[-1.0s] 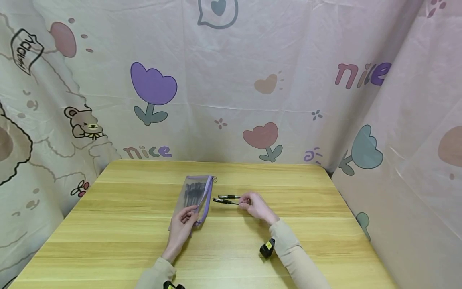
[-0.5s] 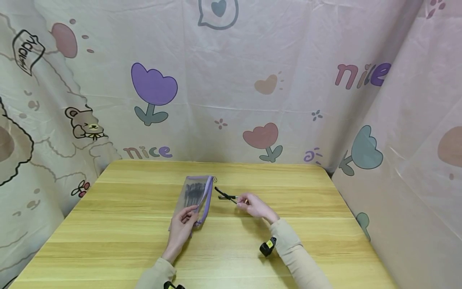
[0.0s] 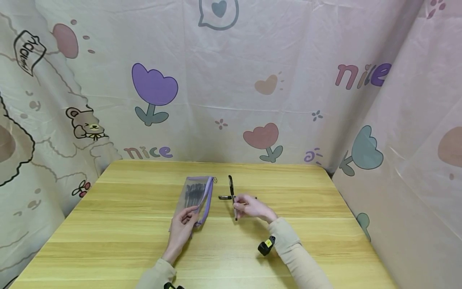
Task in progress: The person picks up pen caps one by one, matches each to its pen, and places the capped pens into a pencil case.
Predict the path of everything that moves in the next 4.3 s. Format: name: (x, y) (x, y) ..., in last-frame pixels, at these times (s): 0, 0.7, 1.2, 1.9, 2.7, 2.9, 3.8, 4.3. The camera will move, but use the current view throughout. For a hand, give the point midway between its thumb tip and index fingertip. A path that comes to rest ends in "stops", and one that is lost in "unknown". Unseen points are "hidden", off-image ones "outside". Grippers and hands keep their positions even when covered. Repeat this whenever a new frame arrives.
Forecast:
black capped gel pen: (233, 197) (229, 196) (220, 199) (210, 202) hidden hidden hidden hidden
right hand: (229, 209) (221, 205) (213, 204) (204, 203) (199, 203) (203, 202) (233, 195) (237, 197)

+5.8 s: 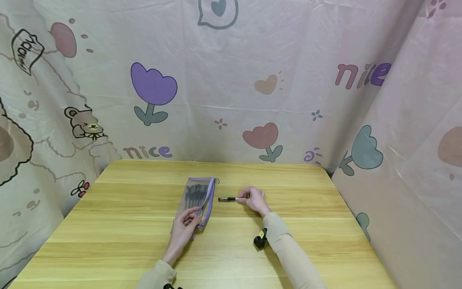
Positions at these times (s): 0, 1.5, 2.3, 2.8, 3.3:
black capped gel pen: (238, 199) (236, 204) (230, 202) (217, 203) (209, 204)
right hand: (233, 200) (232, 209) (225, 207) (213, 200) (205, 200)

